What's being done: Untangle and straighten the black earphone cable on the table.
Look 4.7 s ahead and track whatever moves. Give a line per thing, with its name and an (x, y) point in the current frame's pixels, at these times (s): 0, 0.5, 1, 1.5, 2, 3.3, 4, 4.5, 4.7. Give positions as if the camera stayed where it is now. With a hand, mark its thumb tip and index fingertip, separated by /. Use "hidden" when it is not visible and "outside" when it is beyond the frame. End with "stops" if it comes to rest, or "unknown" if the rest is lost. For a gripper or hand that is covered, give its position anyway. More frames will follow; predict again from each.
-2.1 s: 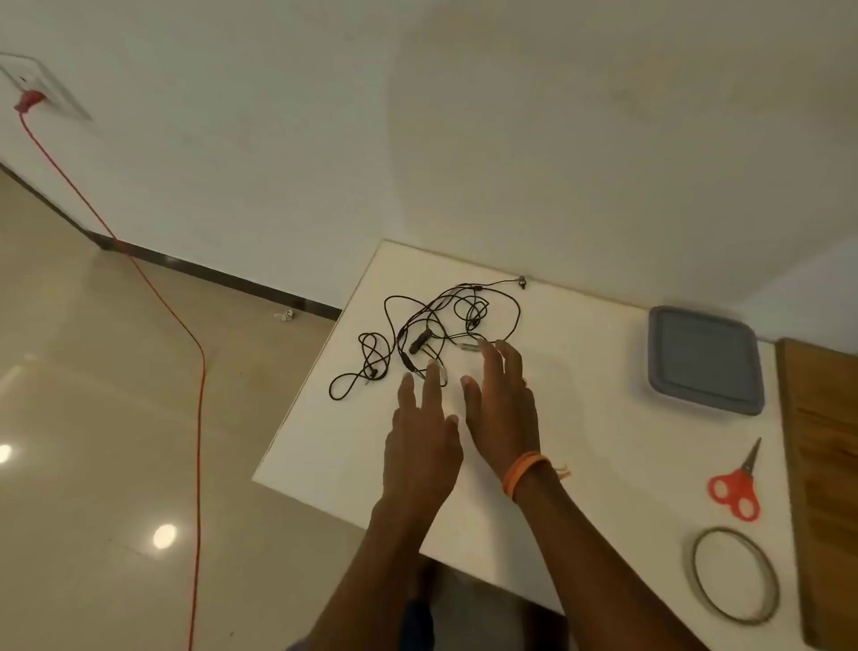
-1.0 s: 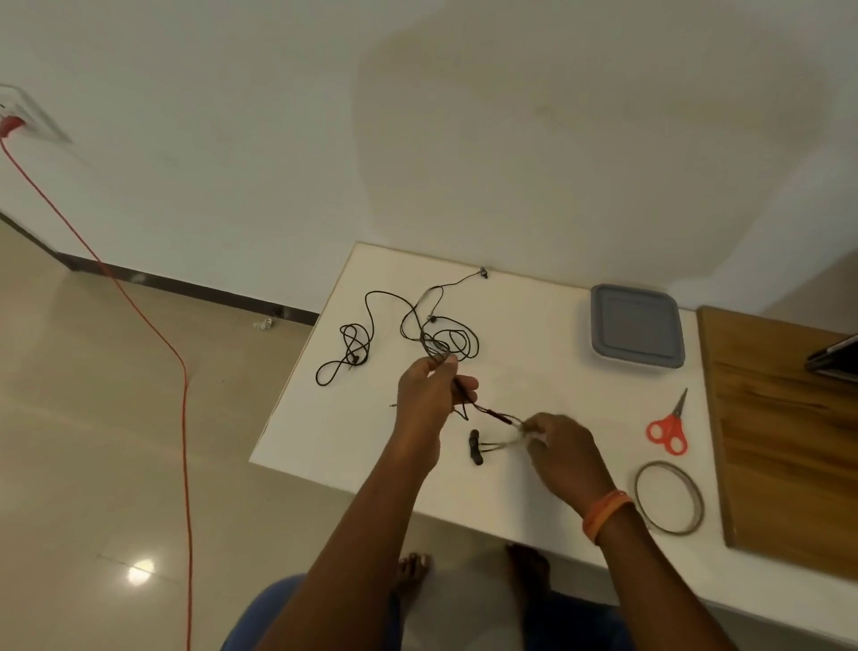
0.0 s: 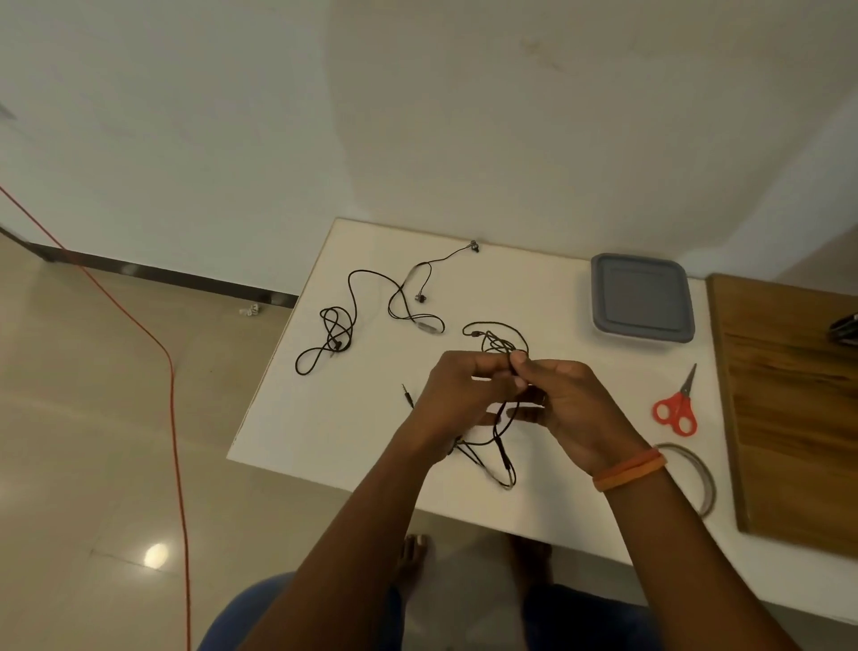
black earphones with joined earbuds: (504, 396) (499, 397) (515, 375) (530, 387) (533, 387) (527, 391) (530, 374) (530, 393) (527, 398)
left hand: (523, 379)/(532, 364) (471, 340)/(481, 348) (480, 320)/(496, 322) (499, 336)/(503, 349) (507, 331)/(521, 351) (479, 304)/(489, 339) (431, 276)/(454, 263) (509, 326)/(505, 317) (499, 337)/(508, 348)
right hand: (515, 354)/(494, 372) (513, 364)/(496, 382) (566, 366)/(590, 351) (605, 311)/(579, 314) (512, 343)/(497, 329) (518, 346)/(513, 356) (556, 337)/(552, 346) (528, 335)/(524, 340) (521, 336)/(517, 341)

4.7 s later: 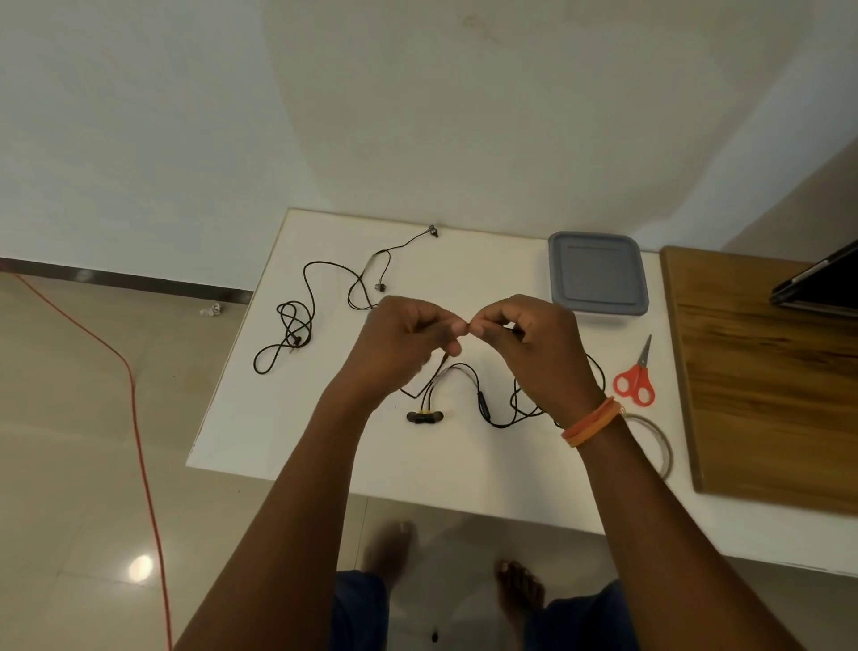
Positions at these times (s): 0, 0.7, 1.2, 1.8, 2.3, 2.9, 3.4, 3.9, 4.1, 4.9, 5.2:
black earphones with joined earbuds: (487, 381) (486, 384) (490, 375) (485, 345) (462, 384) (457, 359) (466, 354) (480, 366) (480, 370) (456, 355) (464, 366)
left hand: (455, 321)/(465, 333) (406, 364)/(414, 353) (438, 306)/(450, 314) (366, 287)/(382, 293) (467, 331)/(459, 270) (356, 250)/(371, 249) (353, 303)/(370, 299) (471, 319)/(480, 321) (448, 296)/(471, 311) (393, 320)/(398, 267) (461, 284)/(485, 289)
right hand: (477, 320)/(474, 324) (511, 333)/(508, 338) (498, 336)/(495, 335) (529, 315)/(523, 322) (499, 323)/(495, 330) (518, 317)/(516, 323) (530, 310)/(528, 312) (486, 321)/(493, 317) (497, 323)/(500, 321) (521, 297)/(522, 300) (486, 313)/(487, 308)

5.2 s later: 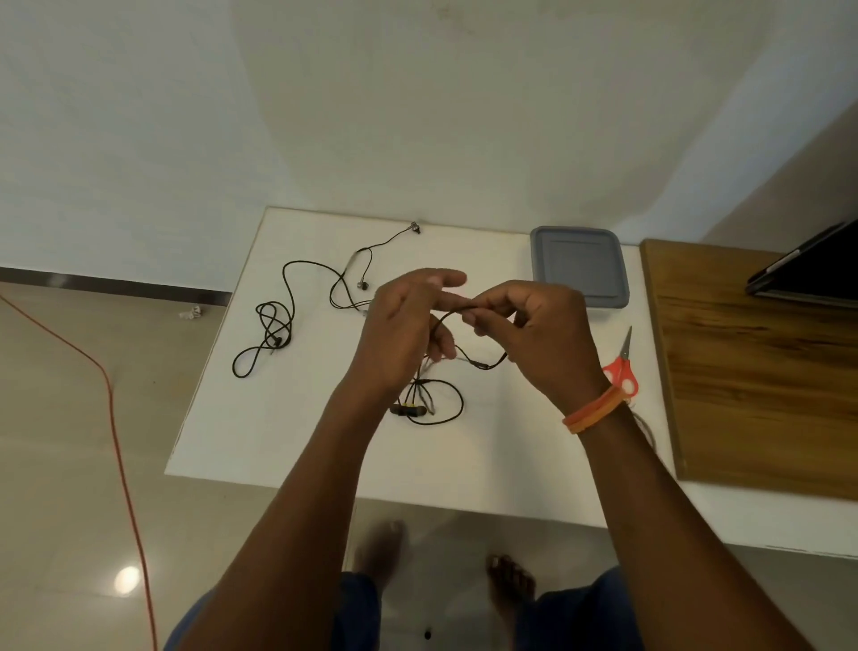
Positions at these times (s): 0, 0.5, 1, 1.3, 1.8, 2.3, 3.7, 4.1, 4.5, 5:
black earphones with joined earbuds: (448, 362) (442, 359) (442, 332) (447, 333) (465, 365) (481, 363) (489, 361) (482, 373) (483, 375) (475, 381)
left hand: (443, 280)/(466, 285) (406, 261)/(423, 284) (324, 234)/(356, 257) (348, 250)/(371, 275) (446, 283)/(457, 307) (427, 316)/(427, 341) (417, 331)/(434, 336) (439, 334)/(446, 335) (442, 336)/(437, 333) (447, 327)/(454, 348)
right hand: (468, 309)/(469, 304) (495, 308)/(494, 320) (550, 274)/(539, 299) (587, 248)/(569, 269) (486, 304)/(490, 260) (551, 322)/(546, 326) (486, 328)/(478, 299) (458, 328)/(448, 332) (463, 320)/(457, 326) (479, 312)/(478, 317)

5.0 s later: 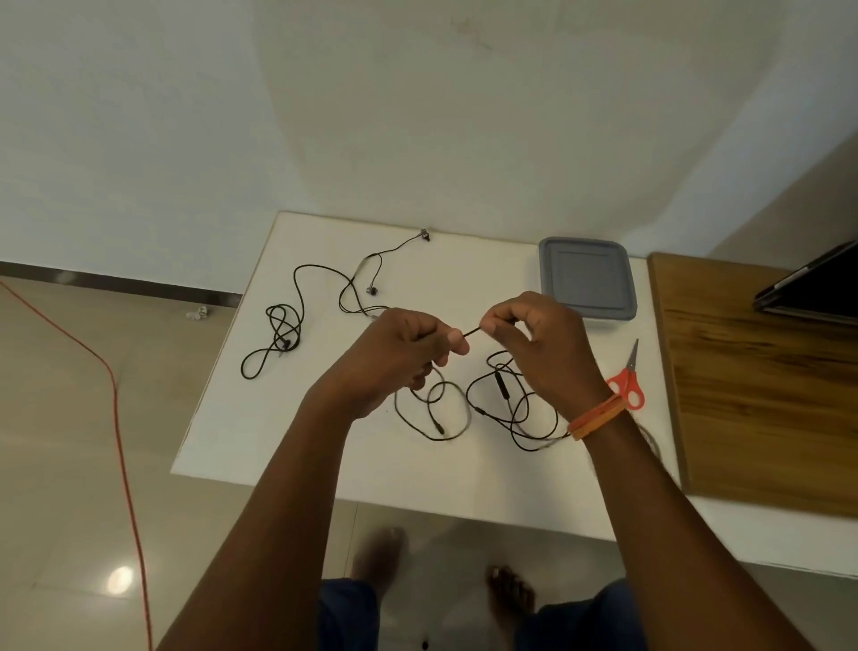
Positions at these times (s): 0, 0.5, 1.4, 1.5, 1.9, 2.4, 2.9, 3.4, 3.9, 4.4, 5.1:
black earphones with joined earbuds: (483, 389) (498, 378) (504, 394) (512, 390) (498, 399) (514, 391) (502, 391) (505, 398) (470, 389) (490, 397) (500, 405)
left hand: (457, 334)/(463, 356) (453, 338)/(462, 352) (444, 334)/(452, 348) (438, 332)/(446, 345) (447, 332)/(454, 349) (445, 321)/(454, 341) (465, 347)/(463, 350) (501, 401)/(551, 367) (436, 324)/(390, 213) (442, 325)/(453, 279) (512, 346)/(556, 381)
right hand: (489, 320)/(487, 325) (500, 328)/(475, 293) (495, 319)/(477, 322) (550, 304)/(528, 304) (459, 340)/(436, 323) (518, 315)/(507, 304) (470, 320)/(459, 327) (477, 329)/(470, 330) (421, 363)/(431, 393) (455, 356)/(445, 365) (476, 318)/(472, 326)

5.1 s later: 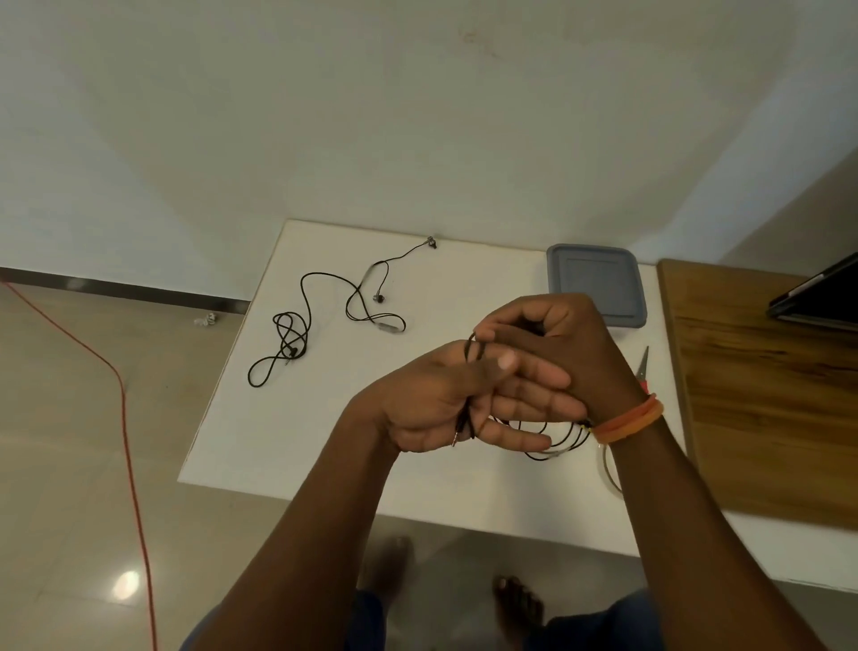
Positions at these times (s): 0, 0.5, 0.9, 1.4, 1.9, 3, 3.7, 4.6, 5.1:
black earphones with joined earbuds: (509, 416) (486, 398) (483, 396) (493, 398) (484, 396) (475, 392) (475, 379) (474, 379) (481, 384)
left hand: (522, 357)/(567, 393) (443, 336)/(421, 230) (370, 292)/(381, 242) (430, 304)/(431, 320) (438, 306)/(413, 308) (444, 304)/(432, 308) (465, 323)/(459, 340) (434, 311)/(427, 332) (409, 297)/(406, 318)
right hand: (485, 328)/(480, 336) (448, 363)/(441, 379) (458, 359)/(440, 367) (461, 343)/(457, 338) (450, 337)/(451, 357) (476, 336)/(467, 327) (495, 318)/(479, 317) (486, 337)/(477, 286) (483, 360)/(479, 359)

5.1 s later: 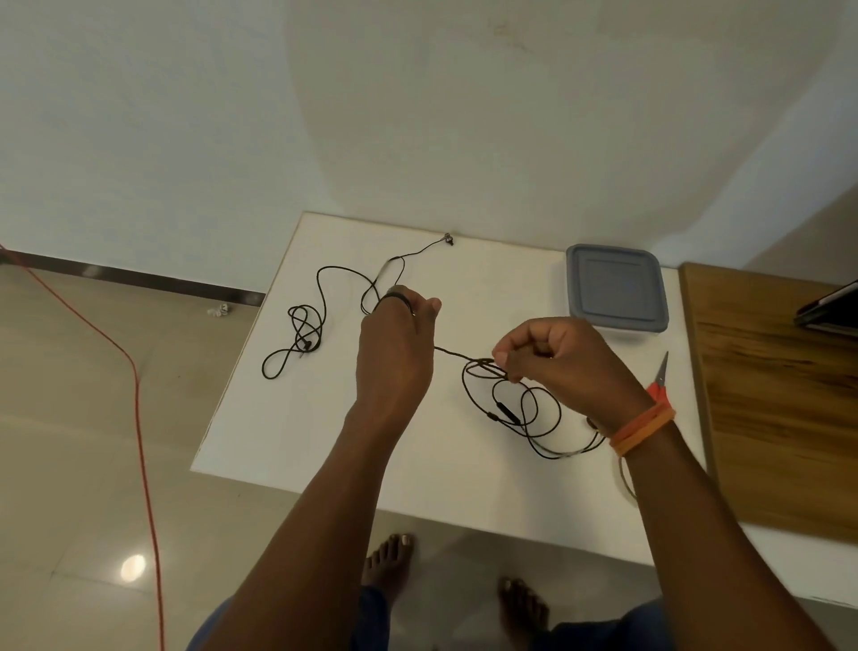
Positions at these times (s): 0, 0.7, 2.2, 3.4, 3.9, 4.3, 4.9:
black earphones with joined earbuds: (499, 384) (521, 382) (538, 370) (531, 369) (540, 366) (515, 394) (532, 406)
left hand: (428, 294)/(424, 315) (520, 349)/(532, 359) (436, 291)/(436, 316) (442, 315)/(426, 329) (461, 327)/(441, 333) (492, 346)/(464, 352) (522, 352)/(466, 386)
right hand: (502, 360)/(498, 359) (555, 297)/(542, 284) (586, 330)/(591, 343) (589, 308)/(572, 328) (570, 320)/(562, 329) (484, 342)/(477, 337) (509, 346)/(502, 356)

